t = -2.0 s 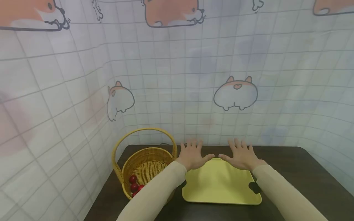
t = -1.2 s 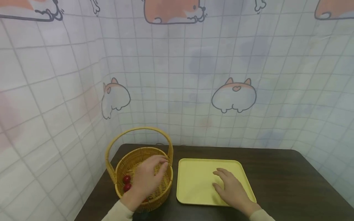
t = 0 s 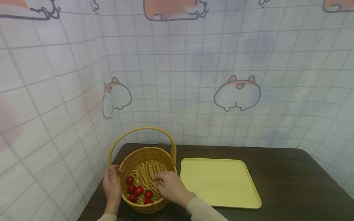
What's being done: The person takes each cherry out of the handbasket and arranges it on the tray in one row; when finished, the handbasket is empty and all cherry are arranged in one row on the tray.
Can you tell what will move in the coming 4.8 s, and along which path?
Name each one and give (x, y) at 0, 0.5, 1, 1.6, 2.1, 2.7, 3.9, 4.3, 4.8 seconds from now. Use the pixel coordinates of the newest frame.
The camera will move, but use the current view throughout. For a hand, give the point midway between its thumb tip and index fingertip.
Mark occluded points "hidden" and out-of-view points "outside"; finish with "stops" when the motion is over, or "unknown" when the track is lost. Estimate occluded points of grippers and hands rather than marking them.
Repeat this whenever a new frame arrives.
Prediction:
red cherry: (149, 194) (149, 194) (148, 197) (148, 183) (178, 167) (191, 173) (186, 174) stops
right hand: (156, 179) (149, 191) (147, 194) (146, 181) (177, 162) (189, 169) (185, 171) (186, 165) (156, 175)

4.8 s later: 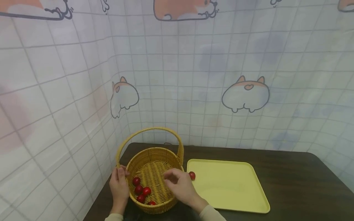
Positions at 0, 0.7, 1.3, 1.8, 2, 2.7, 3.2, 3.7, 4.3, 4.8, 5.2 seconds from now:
red cherry: (152, 203) (152, 203) (151, 203) (153, 199) (154, 198) (163, 178) (181, 172) (198, 165) (203, 173) stops
right hand: (163, 175) (151, 197) (151, 200) (152, 197) (152, 196) (159, 174) (177, 168) (194, 162) (199, 169) stops

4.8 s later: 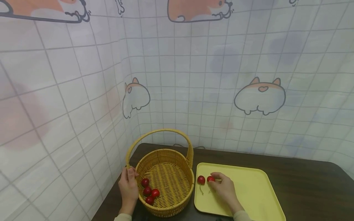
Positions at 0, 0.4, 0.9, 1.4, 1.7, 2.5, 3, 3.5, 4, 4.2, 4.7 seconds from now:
red cherry: (155, 193) (155, 193) (155, 193) (155, 193) (155, 193) (155, 193) (155, 195) (156, 194) (158, 190) (161, 184) (177, 178)
right hand: (208, 175) (207, 176) (213, 172) (195, 166) (169, 176) (150, 194) (154, 197) (154, 193) (156, 187) (159, 182) (174, 174)

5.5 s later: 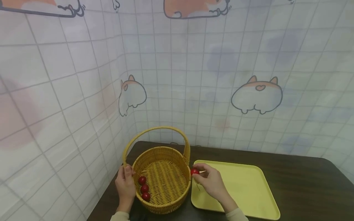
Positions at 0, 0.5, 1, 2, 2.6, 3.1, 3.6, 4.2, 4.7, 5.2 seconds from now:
red cherry: (195, 173) (210, 170) (218, 174) (218, 179) stops
right hand: (191, 168) (207, 166) (215, 169) (216, 175) (214, 175) (214, 175) (214, 174) (203, 166) (167, 180) (147, 193)

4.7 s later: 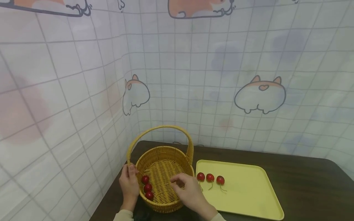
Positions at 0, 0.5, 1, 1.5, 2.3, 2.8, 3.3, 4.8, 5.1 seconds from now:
dark red cherry: (149, 196) (149, 196) (150, 196) (152, 196) (165, 185) (179, 178) (194, 169) (234, 180) (234, 181)
right hand: (171, 179) (150, 192) (152, 195) (151, 193) (162, 183) (175, 175) (190, 167) (229, 178) (228, 179)

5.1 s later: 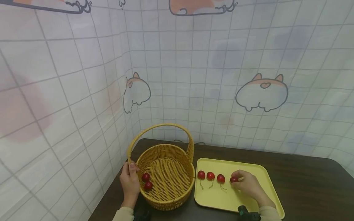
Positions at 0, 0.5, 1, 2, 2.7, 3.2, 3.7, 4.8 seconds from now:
right hand: (229, 178) (227, 177) (226, 176) (214, 162) (183, 173) (169, 179) (151, 182) (150, 185)

